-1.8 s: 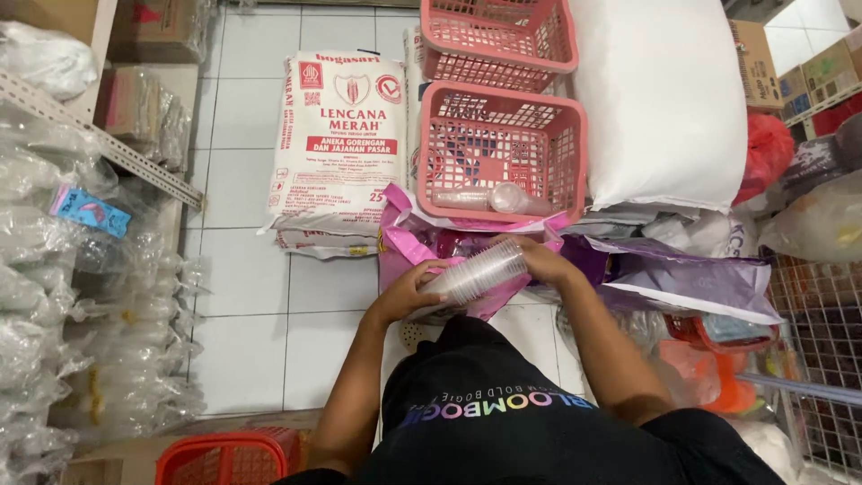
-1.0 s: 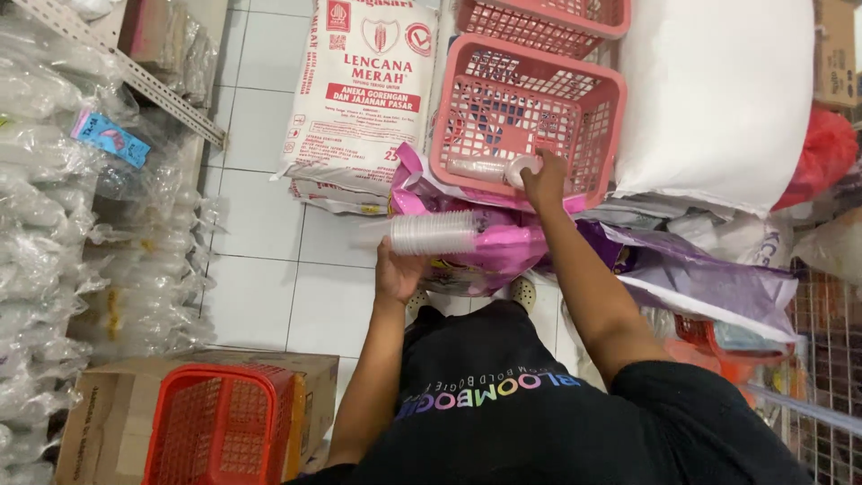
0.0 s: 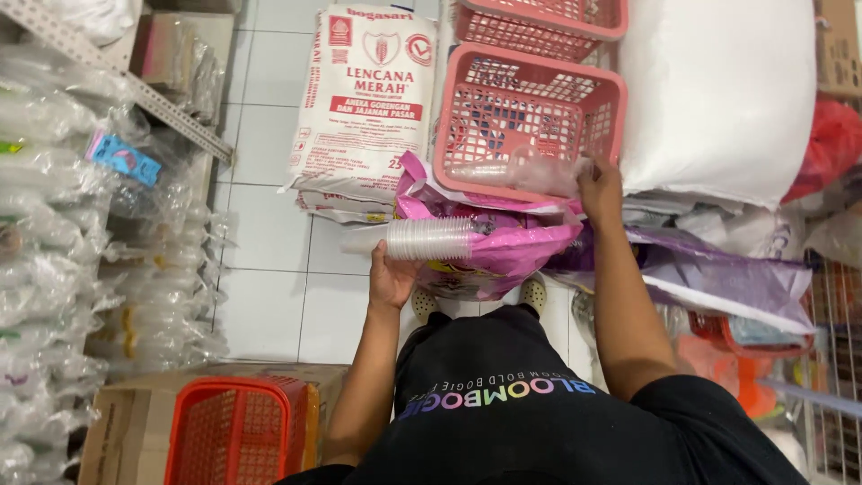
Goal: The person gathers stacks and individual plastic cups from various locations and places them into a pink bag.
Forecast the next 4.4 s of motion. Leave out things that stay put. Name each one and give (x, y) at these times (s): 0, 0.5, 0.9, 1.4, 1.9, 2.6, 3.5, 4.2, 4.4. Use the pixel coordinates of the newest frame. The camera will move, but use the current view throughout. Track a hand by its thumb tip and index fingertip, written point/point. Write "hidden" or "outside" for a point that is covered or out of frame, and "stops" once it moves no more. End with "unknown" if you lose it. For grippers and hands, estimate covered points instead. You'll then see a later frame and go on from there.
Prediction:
long stack of clear plastic cups: (415, 240) (443, 246) (444, 243) (438, 240) (439, 200) (446, 209) (452, 202) (482, 203) (446, 210)
clear plastic cup: (559, 176) (520, 249) hidden hidden hidden hidden hidden hidden hidden
clear plastic cup: hidden (527, 155) (527, 155) (522, 143) (562, 147) hidden hidden hidden hidden
clear plastic cup: hidden hidden hidden hidden hidden hidden (503, 180) (539, 216) hidden
left hand: (379, 242)/(403, 225) (412, 246)/(437, 234) (407, 247)/(429, 234) (405, 252)/(419, 233) (398, 206)/(418, 190) (405, 210)/(427, 196) (412, 199)/(434, 189) (444, 193)/(463, 186) (403, 204)/(426, 193)
right hand: (581, 177)/(581, 156) (538, 246)/(529, 211) (516, 212)/(501, 197) (512, 148)/(530, 132) (571, 161)/(576, 130) (532, 167)/(526, 154) (536, 177)/(527, 161) (553, 218)/(551, 190) (549, 192)/(542, 175)

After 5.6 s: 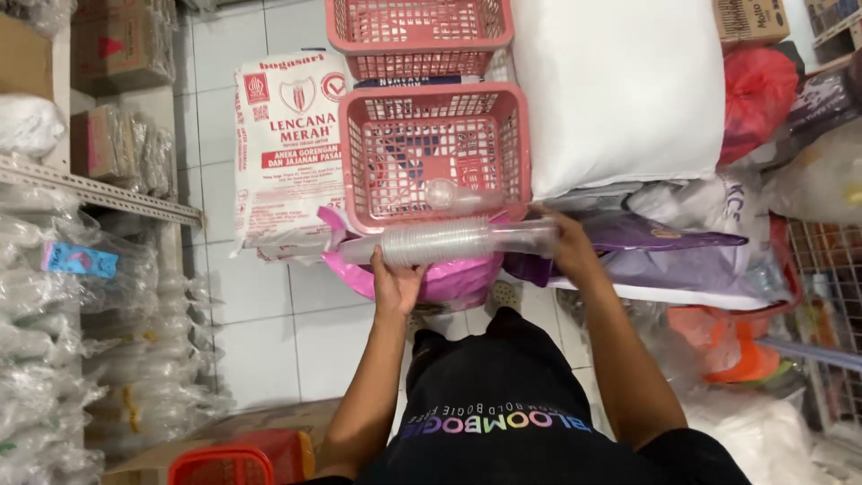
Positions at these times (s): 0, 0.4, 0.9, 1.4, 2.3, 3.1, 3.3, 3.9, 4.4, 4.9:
long stack of clear plastic cups: (423, 244) (420, 241) (393, 261) (388, 235) (367, 252) (388, 235) (402, 218) (375, 247) (389, 241) (404, 255)
clear plastic cup: (525, 237) (469, 230) hidden hidden hidden hidden hidden hidden hidden hidden
clear plastic cup: (442, 194) (442, 194) (401, 158) (446, 166) hidden hidden hidden hidden hidden hidden
clear plastic cup: hidden hidden hidden (427, 171) (435, 175) (453, 225) (459, 220) hidden hidden hidden
clear plastic cup: hidden hidden hidden hidden hidden (457, 168) (457, 168) (467, 178) (475, 186) (519, 198)
left hand: (375, 247)/(397, 230) (371, 250)/(390, 233) (351, 279)/(363, 261) (340, 247)/(360, 230) (316, 254)/(340, 242) (327, 237)/(347, 226) (351, 213)/(371, 204) (328, 278)/(340, 259) (340, 268)/(351, 250) (351, 276)/(365, 257)
right hand: (533, 234)/(528, 215) (491, 224)/(472, 202) (424, 162)/(416, 151) (499, 173)/(488, 159) (449, 173)/(449, 149) (473, 218)/(469, 201) (476, 215)/(471, 200) (430, 181)/(430, 171) (484, 166)/(474, 163) (536, 182)/(521, 178)

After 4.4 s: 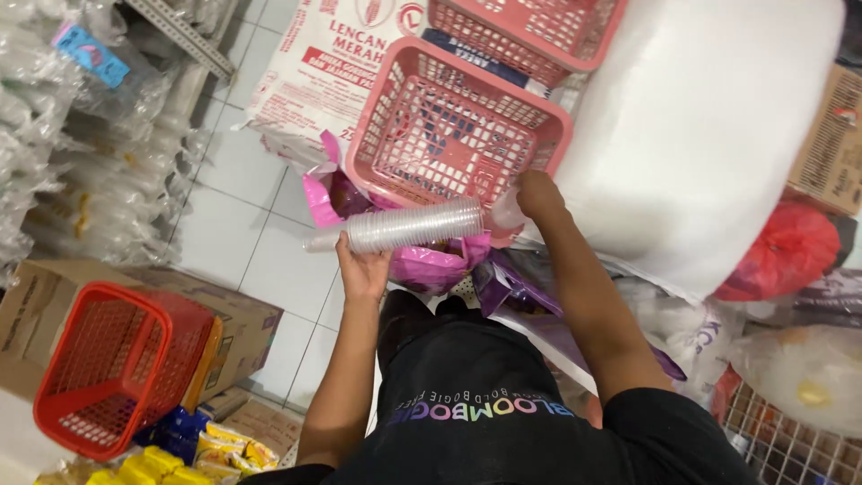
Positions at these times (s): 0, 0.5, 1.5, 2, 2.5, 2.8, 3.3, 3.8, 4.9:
long stack of clear plastic cups: (400, 226) (408, 249) (348, 225) (367, 218) (401, 206) (384, 208) (367, 206) (443, 249) (488, 414)
clear plastic cup: (508, 209) (548, 252) hidden hidden hidden hidden hidden hidden hidden
clear plastic cup: hidden hidden (482, 217) (496, 197) (479, 217) hidden hidden hidden hidden
clear plastic cup: hidden hidden hidden hidden hidden (498, 219) (497, 195) (523, 299) hidden
left hand: (341, 233)/(359, 218) (347, 247)/(370, 231) (278, 229)/(306, 214) (297, 221)/(323, 207) (332, 194)/(360, 185) (307, 204)/(335, 193) (286, 214)/(316, 196) (371, 204)/(403, 200) (421, 190)/(416, 180)
right hand: (526, 192)/(518, 184) (571, 241)/(559, 230) (498, 210)/(488, 198) (519, 185)/(512, 179) (498, 212)/(489, 190) (510, 213)/(505, 194) (519, 190)/(516, 173) (538, 292)/(524, 255) (542, 333)/(530, 295)

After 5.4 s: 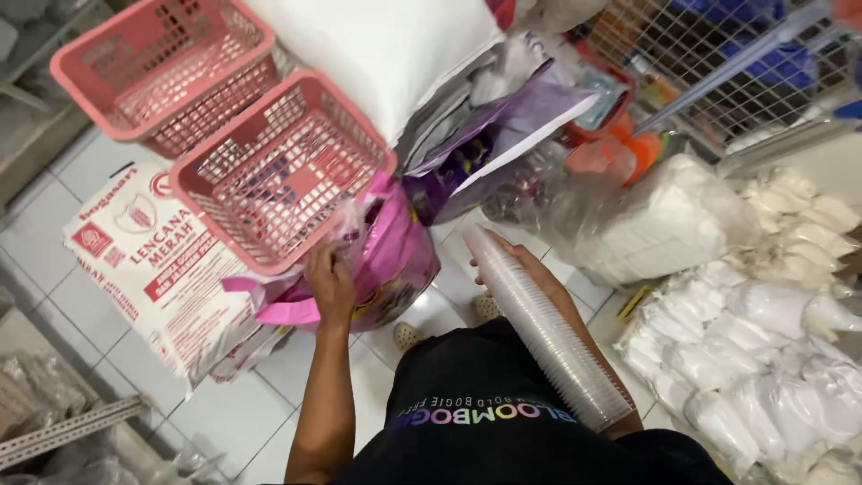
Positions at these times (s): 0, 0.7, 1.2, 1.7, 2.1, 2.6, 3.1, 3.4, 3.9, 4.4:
long stack of clear plastic cups: (548, 327) (613, 304) (559, 260) (458, 313) (458, 304) (432, 266) (381, 269) (360, 273) (312, 357) (327, 404)
clear plastic sleeve with purple print: (350, 226) (403, 170) (309, 248) (311, 270) (348, 286) (345, 262) (311, 285) (266, 324) (267, 380) (295, 436)
left hand: (337, 260)/(343, 243) (353, 183)/(320, 153) (192, 242)/(152, 213) (196, 219)/(167, 205) (275, 253)/(219, 236) (351, 309)/(288, 299) (336, 361)/(316, 342) (239, 420)/(231, 404) (241, 439)/(230, 422) outside
right hand: (508, 250)/(482, 234) (596, 217)/(545, 217) (511, 171)/(465, 171) (377, 261)/(352, 271) (365, 244)/(342, 257) (328, 210)/(309, 228) (312, 215)/(298, 230) (281, 220)/(270, 236) (252, 305)/(249, 322) (272, 379)/(281, 390)

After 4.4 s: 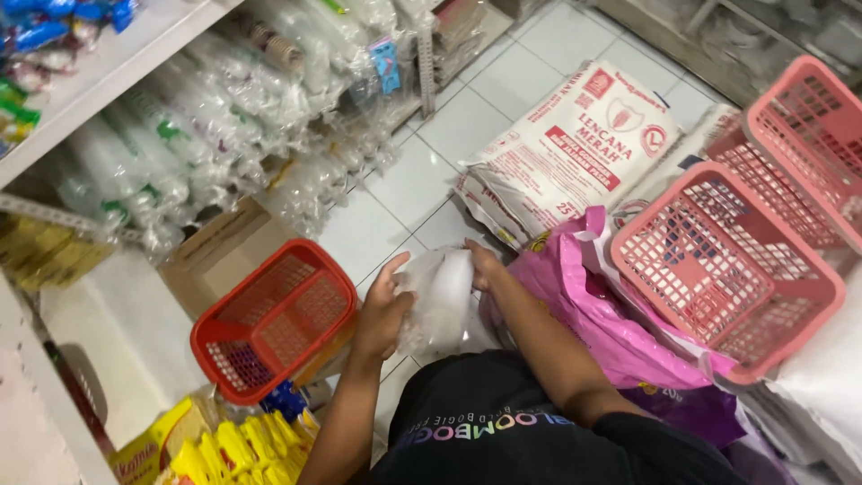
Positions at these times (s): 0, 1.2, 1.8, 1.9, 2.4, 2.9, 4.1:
long stack of clear plastic cups: (447, 296) (346, 188) (279, 137) (268, 143) (290, 244) (247, 149) (216, 69)
clear plastic sleeve with purple print: (438, 290) (336, 181) (277, 104) (268, 104) (307, 141) (247, 92) (212, 32)
left hand: (414, 294)/(409, 258) (327, 171)/(346, 132) (246, 39)/outside (219, 25)/outside (247, 190)/(241, 180) (285, 185)/(259, 153) (150, 12)/outside
right hand: (467, 240)/(454, 249) (338, 219)/(362, 151) (271, 142)/(283, 125) (269, 133)/(274, 121) (314, 158)/(295, 169) (254, 124)/(255, 111) (190, 52)/outside

